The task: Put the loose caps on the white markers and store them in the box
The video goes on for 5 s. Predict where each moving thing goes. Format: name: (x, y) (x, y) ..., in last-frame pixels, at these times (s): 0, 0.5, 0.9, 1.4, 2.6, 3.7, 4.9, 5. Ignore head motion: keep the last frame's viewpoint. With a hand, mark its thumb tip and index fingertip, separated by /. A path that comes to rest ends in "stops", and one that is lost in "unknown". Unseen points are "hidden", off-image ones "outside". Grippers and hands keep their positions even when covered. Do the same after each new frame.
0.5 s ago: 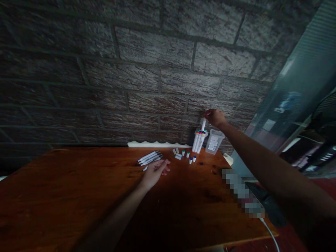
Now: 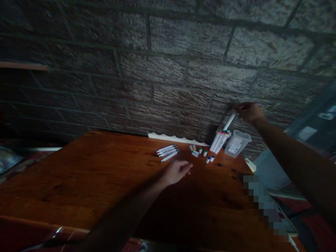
white marker with pink caps: (230, 120) (225, 128) hidden hidden hidden hidden hidden hidden
empty clear plastic box: (237, 144) (237, 144) (237, 144) (237, 144) (237, 144) (239, 145) (188, 146) (189, 147)
left hand: (193, 165)/(191, 173) (193, 166)/(190, 175) (193, 166)/(190, 175) (193, 167)/(191, 176) (193, 168)/(191, 176) (194, 169)/(191, 177) (186, 155)/(181, 146) (186, 156)/(181, 146)
right hand: (234, 108)/(235, 110) (226, 124)/(226, 125) (226, 128)/(224, 128) (217, 136)/(224, 131) (226, 135)/(224, 128) (241, 145)/(241, 136) (214, 133)/(226, 126) (218, 133)/(227, 128)

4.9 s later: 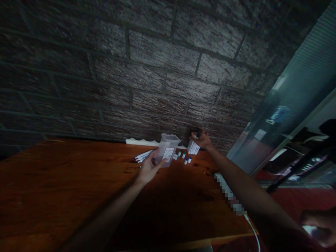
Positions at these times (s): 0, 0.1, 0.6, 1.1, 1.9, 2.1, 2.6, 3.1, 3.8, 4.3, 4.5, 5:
clear box full of markers: (195, 144) (196, 144) (211, 145) (214, 146) stops
empty clear plastic box: (167, 150) (168, 151) (169, 151) (172, 151) (197, 144) stops
uncapped white dual-tip marker: (147, 162) (147, 162) (147, 162) (147, 162) (147, 162) (147, 162) (147, 162) (150, 161) (156, 160) (156, 164) (156, 164) (158, 166)
left hand: (165, 159)/(161, 150) (165, 160)/(161, 151) (167, 160)/(163, 152) (170, 163)/(165, 151) (165, 161)/(163, 152) (164, 162)/(164, 155) (155, 163)/(155, 161) (153, 163)/(155, 161) (163, 158)/(163, 154) (162, 160)/(165, 155) (162, 160)/(164, 155) (164, 162)/(166, 156)
right hand: (191, 137)/(200, 130) (194, 137)/(202, 132) (208, 140)/(217, 131) unknown

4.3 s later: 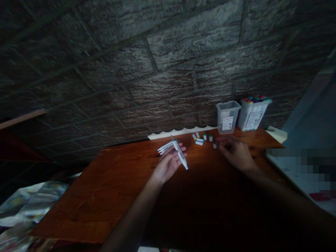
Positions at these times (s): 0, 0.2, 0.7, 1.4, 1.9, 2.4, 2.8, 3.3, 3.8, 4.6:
uncapped white dual-tip marker: (180, 153) (180, 153) (183, 155) (184, 157) (173, 150) (182, 166) (180, 165) (182, 162) (186, 157) (172, 150)
white cap with purple end: (215, 146) (215, 146) (217, 143) (198, 168) (203, 166) (212, 152) (211, 153) (214, 148) stops
left hand: (178, 151)/(181, 145) (178, 151)/(181, 144) (182, 153)/(183, 144) (183, 152)/(184, 144) (169, 147)/(171, 140) (178, 164)/(181, 155) (181, 167)/(180, 159) (182, 161)/(183, 153) (181, 153)/(185, 147) (166, 142)/(170, 145)
right hand: (219, 143)/(216, 140) (218, 143)/(215, 138) (217, 147)/(212, 139) (206, 164)/(196, 153) (200, 169)/(194, 166) (207, 154)/(204, 149) (209, 155)/(206, 151) (214, 151)/(210, 146) (214, 151)/(210, 145) (214, 152)/(211, 148)

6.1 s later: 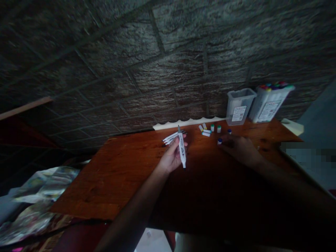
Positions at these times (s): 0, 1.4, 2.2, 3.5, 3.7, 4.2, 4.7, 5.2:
uncapped white dual-tip marker: (182, 148) (189, 157) (187, 143) (204, 144) (207, 143) (227, 122) (230, 131) (232, 132)
white cap with purple end: (219, 141) (219, 141) (219, 141) hidden hidden (210, 149) (198, 140) (197, 139)
left hand: (180, 136)/(185, 136) (187, 148)/(191, 149) (182, 136)/(186, 135) (200, 140)/(200, 137) (203, 140)/(203, 138) (216, 151)/(218, 147) (200, 141)/(199, 137) (200, 143)/(199, 135)
right hand: (222, 144)/(220, 142) (222, 144)/(219, 140) (221, 146)/(218, 142) (215, 150)/(218, 146) (217, 154)/(217, 147) (231, 129)/(226, 124) (229, 136)/(225, 130) (232, 133)/(228, 129)

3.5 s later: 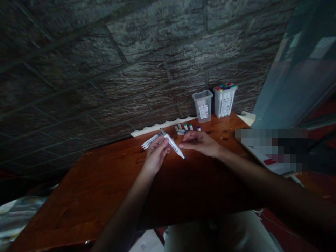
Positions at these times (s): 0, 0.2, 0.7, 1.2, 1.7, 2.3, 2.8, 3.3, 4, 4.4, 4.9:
uncapped white dual-tip marker: (173, 143) (175, 143) (190, 121) (192, 129) (193, 130) (195, 130) (198, 130) (199, 130) (199, 131) (195, 139) (193, 142)
white cap with purple end: hidden hidden (186, 147) (173, 141) (170, 140) (169, 141) (172, 143) (173, 146) (176, 147) stops
left hand: (168, 141)/(170, 138) (171, 140)/(172, 138) (187, 149)/(189, 144) (170, 142)/(170, 138) (168, 143)/(167, 136) (165, 141)/(166, 136) (170, 145)/(168, 143) (171, 144)/(176, 141) (178, 150)/(177, 146) (179, 151)/(179, 147) (180, 151)/(180, 146)
right hand: (181, 147)/(184, 144) (182, 150)/(184, 144) (193, 127)/(191, 124) (191, 134)/(188, 128) (192, 131)/(190, 128) (189, 129)/(187, 133) (188, 130)/(188, 129) (190, 127)/(190, 128) (186, 136)/(186, 134) (184, 145)/(181, 142) (186, 142)/(181, 138)

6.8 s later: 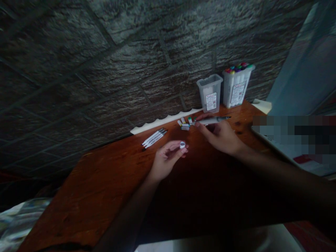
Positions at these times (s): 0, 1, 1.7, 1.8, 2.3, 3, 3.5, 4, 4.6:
uncapped white dual-tip marker: (210, 121) (205, 124) (207, 126) (207, 127) (208, 131) (205, 133) (209, 128) (206, 132) (198, 137)
white cap with purple end: (182, 145) (175, 141) (180, 143) (181, 144) (180, 144) (181, 145) (174, 139) (177, 143) (169, 135)
left hand: (185, 151)/(185, 144) (179, 145)/(178, 137) (181, 149)/(182, 141) (182, 149)/(184, 142) (183, 149)/(184, 141) (184, 151)/(186, 146) (177, 144)/(175, 137) (179, 146)/(181, 141) (171, 144)/(174, 137)
right hand: (197, 125)/(195, 122) (195, 124)/(198, 131) (194, 132)/(191, 131) (194, 133)/(191, 132) (192, 139)/(188, 136) (194, 138)/(190, 134) (197, 131)/(197, 131) (194, 136)/(196, 137) (186, 142)/(193, 143)

